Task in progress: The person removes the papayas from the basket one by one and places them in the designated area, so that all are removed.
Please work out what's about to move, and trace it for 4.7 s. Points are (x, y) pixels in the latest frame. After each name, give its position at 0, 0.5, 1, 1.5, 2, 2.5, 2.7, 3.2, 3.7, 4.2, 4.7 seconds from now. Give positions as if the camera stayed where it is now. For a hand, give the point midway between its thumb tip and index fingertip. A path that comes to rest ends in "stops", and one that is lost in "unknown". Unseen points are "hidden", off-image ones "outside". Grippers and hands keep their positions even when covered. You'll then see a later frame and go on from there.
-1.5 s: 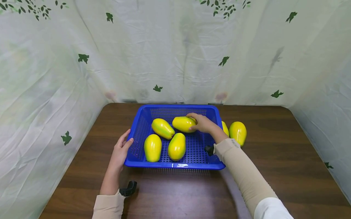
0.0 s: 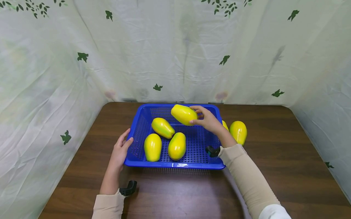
yellow-green papaya: (184, 115) (186, 113) (187, 110) (190, 107) (196, 105) (203, 104) (206, 104) (217, 106) (227, 108) (234, 114) (242, 120)
right hand: (185, 114) (187, 113) (188, 111) (191, 108) (197, 106) (205, 107) (208, 107) (219, 109) (228, 111) (235, 117) (242, 123)

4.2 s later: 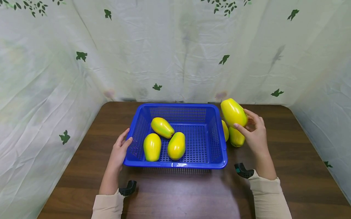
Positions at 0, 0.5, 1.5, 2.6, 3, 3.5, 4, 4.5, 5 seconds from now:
yellow-green papaya: (234, 113) (242, 119) (256, 129) (256, 136) stops
right hand: (235, 117) (242, 123) (255, 132) (255, 138) (254, 138) (255, 138) (257, 136) (258, 133) (255, 127)

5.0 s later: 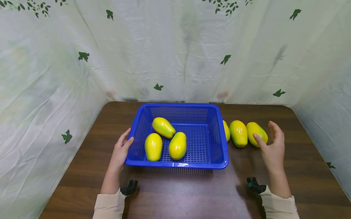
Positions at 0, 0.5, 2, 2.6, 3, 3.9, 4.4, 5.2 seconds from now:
right hand: (257, 128) (252, 121) (221, 105) (200, 104) (190, 108) (177, 120) (176, 126) (172, 137)

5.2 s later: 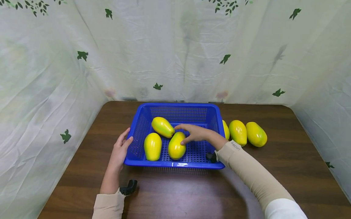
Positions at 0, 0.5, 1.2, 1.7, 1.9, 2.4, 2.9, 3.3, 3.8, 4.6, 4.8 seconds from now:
yellow-green papaya: (177, 146) (178, 147) (180, 148) (180, 144) (179, 140) (179, 131) (181, 125) (183, 120) (187, 115) (197, 112) (199, 112)
right hand: (172, 136) (173, 140) (174, 144) (174, 141) (174, 138) (175, 130) (178, 123) (181, 119) (185, 115) (195, 112) (197, 112)

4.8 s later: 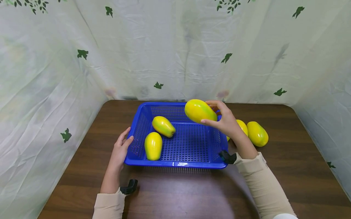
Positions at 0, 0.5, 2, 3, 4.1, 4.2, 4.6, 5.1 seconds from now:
yellow-green papaya: (201, 112) (209, 113) (234, 124) (239, 138) (236, 153) stops
right hand: (199, 111) (207, 113) (233, 123) (238, 137) (231, 152) (230, 153) (229, 154) (230, 151)

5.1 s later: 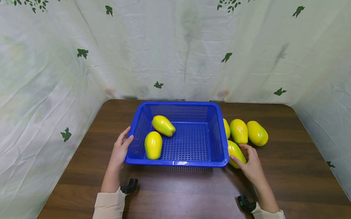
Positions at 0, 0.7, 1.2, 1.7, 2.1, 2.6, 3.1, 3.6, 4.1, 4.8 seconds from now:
right hand: (230, 151) (234, 142) (237, 132) (234, 122) (225, 114) (207, 109) (189, 107) (174, 107) (166, 111) (161, 118)

